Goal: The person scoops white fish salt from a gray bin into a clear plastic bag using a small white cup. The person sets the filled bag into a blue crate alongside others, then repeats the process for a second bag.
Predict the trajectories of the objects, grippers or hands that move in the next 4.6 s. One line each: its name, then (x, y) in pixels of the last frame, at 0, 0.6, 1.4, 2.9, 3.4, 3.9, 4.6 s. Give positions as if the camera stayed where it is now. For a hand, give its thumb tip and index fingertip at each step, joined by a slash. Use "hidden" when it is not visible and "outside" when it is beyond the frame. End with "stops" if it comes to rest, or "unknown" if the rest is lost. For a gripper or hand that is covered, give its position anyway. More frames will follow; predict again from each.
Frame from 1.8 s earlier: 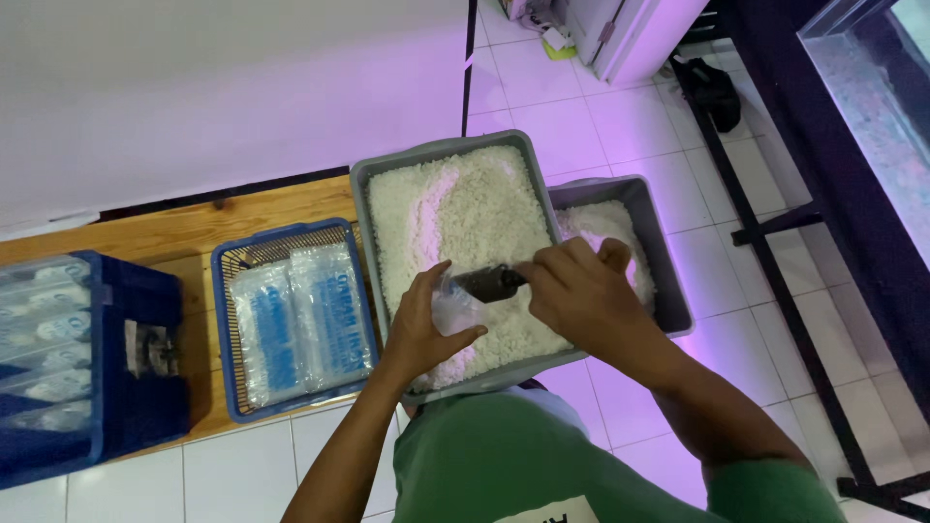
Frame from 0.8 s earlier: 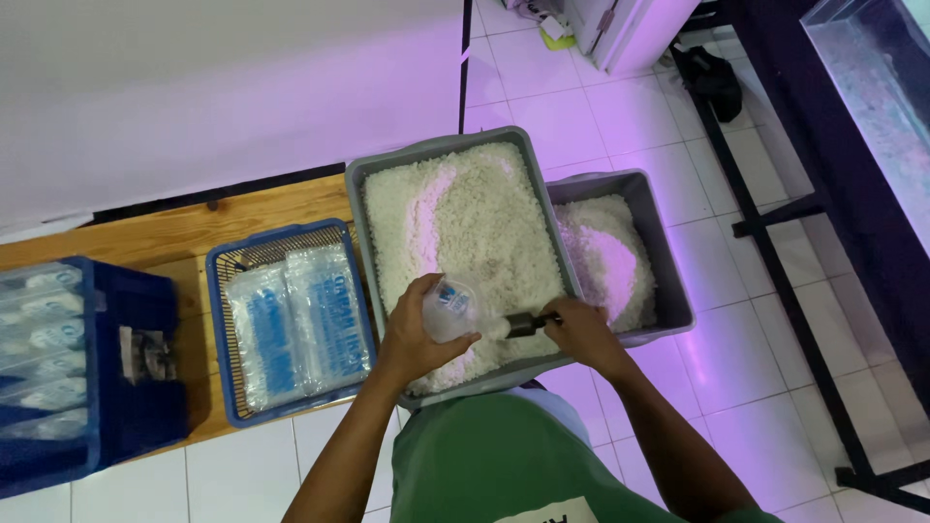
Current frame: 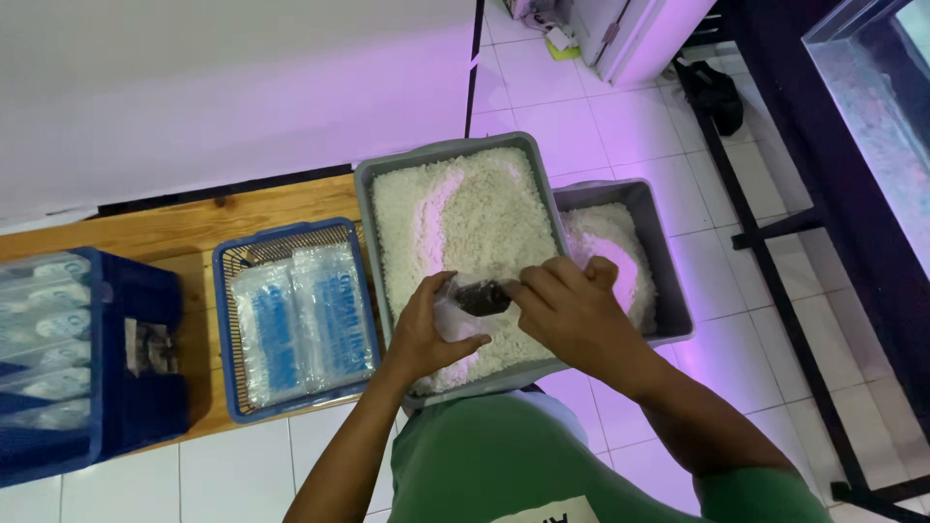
black scoop: (485, 298) (536, 311) (551, 287) (513, 322) (547, 279) (486, 303) (500, 340)
clear plastic bag with blue lettering: (458, 315) (439, 329) (464, 315) (464, 310) (466, 312) (454, 316) (449, 313)
left hand: (486, 340)/(455, 271) (461, 355)/(430, 293) (485, 349)/(455, 282) (481, 340)/(451, 278) (484, 344)/(455, 279) (481, 340)/(453, 275) (470, 338)/(438, 278)
right hand: (521, 300)/(510, 290) (553, 316)/(555, 304) (588, 290)/(581, 274) (532, 328)/(532, 315) (586, 283)/(577, 265) (521, 306)/(510, 292) (519, 343)/(523, 338)

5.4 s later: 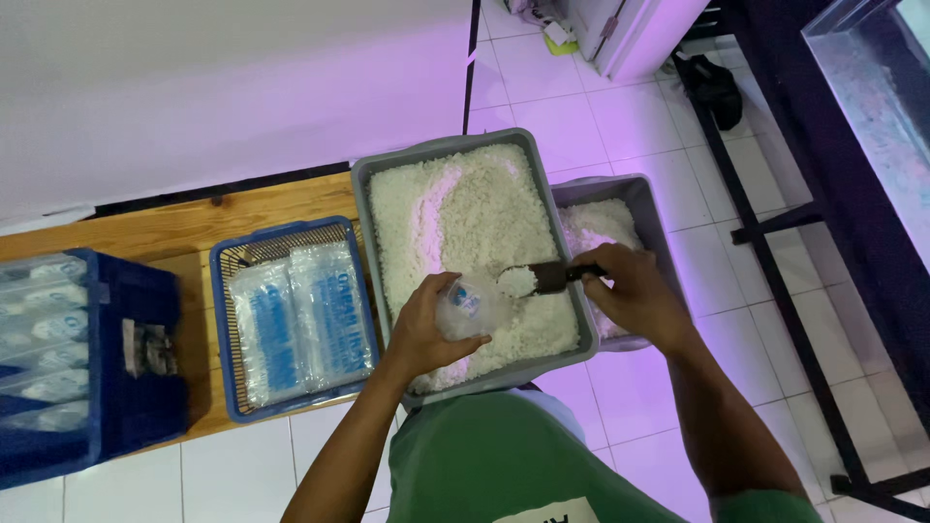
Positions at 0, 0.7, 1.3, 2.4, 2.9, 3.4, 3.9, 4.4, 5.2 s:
black scoop: (545, 278) (464, 313) (575, 314) (591, 332) stops
clear plastic bag with blue lettering: (469, 307) (458, 312) (452, 307) (480, 274) (464, 289) (454, 274) (448, 287) (463, 305) (465, 316)
left hand: (486, 342)/(457, 276) (485, 336)/(456, 271) (468, 329)/(433, 279) (485, 300)/(451, 215) (477, 287)/(463, 275) (463, 261)/(446, 253) (462, 288)/(445, 270) (483, 300)/(470, 291) (493, 306)/(475, 299)
right hand: (581, 283)/(571, 266) (485, 304)/(493, 308) (603, 310)/(599, 309) (471, 334)/(474, 289) (471, 348)/(468, 317) (472, 328)/(465, 304) (503, 317)/(502, 310) (475, 305)/(465, 283) (456, 241)/(463, 239)

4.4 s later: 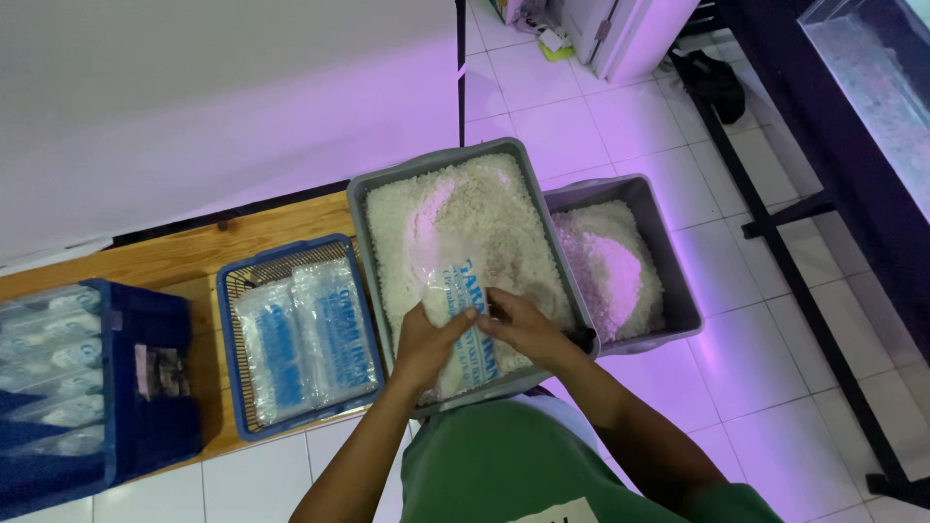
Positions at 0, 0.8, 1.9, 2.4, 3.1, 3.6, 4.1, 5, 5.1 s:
left hand: (478, 311)/(467, 302) (489, 317)/(473, 310) (474, 327)/(459, 315) (477, 333)/(465, 317) (480, 332)/(469, 321) (477, 329)/(467, 315) (480, 327)/(471, 307) (477, 336)/(468, 316) (474, 337)/(467, 318)
right hand: (472, 316)/(463, 295) (448, 254)/(457, 251) (496, 273)/(488, 267) (469, 279)/(471, 275) (476, 228)/(474, 227) (496, 223)/(480, 221) (442, 301)/(451, 295) (467, 277)/(472, 268) (464, 278)/(470, 271)

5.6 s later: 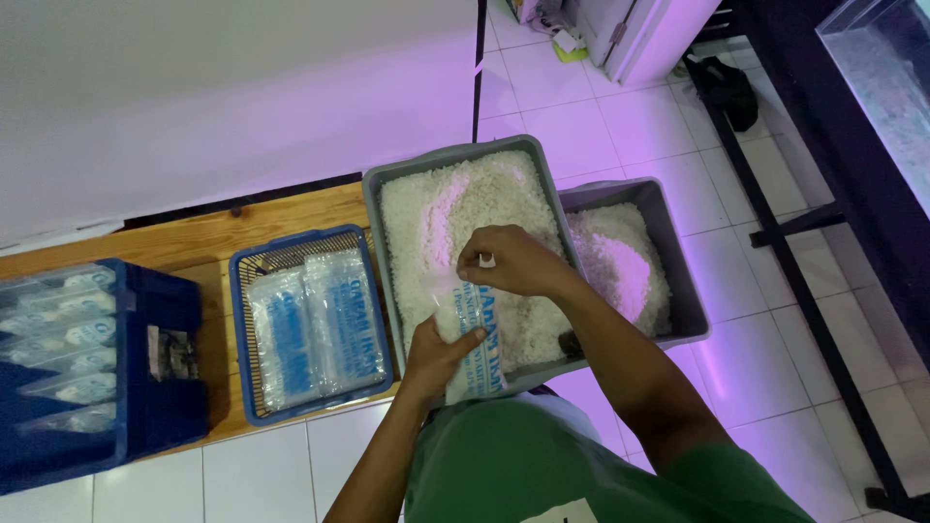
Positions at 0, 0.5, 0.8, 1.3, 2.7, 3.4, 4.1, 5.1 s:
clear plastic bag with blue lettering: (469, 333) (472, 334) (470, 333) (469, 331) (429, 334) (404, 344) (352, 349) (215, 376)
left hand: (485, 331)/(476, 315) (486, 336)/(479, 318) (485, 334)/(478, 316) (484, 327)/(475, 310) (444, 331)/(440, 317) (423, 341)/(421, 330) (366, 339)/(369, 329) (220, 368)/(235, 361)
right hand: (463, 276)/(466, 270) (462, 274)/(468, 275) (459, 268)/(464, 272) (470, 261)/(462, 264) (417, 279)/(427, 265) (374, 287)/(383, 281) (323, 275)/(331, 276) (217, 284)/(227, 262)

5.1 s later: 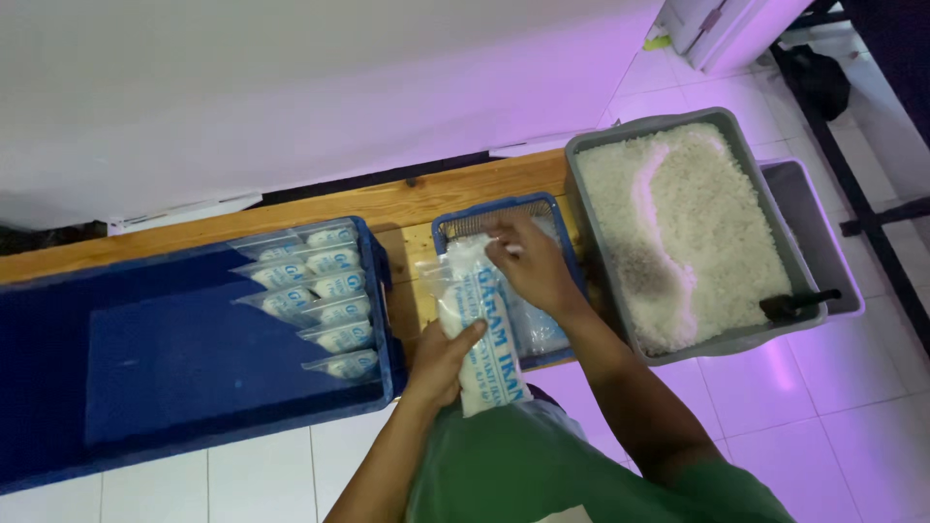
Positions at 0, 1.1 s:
clear plastic bag with blue lettering: (480, 328) (263, 377)
left hand: (487, 321)/(484, 317) (266, 347)/(283, 355)
right hand: (486, 241)/(489, 221) (241, 430)/(262, 374)

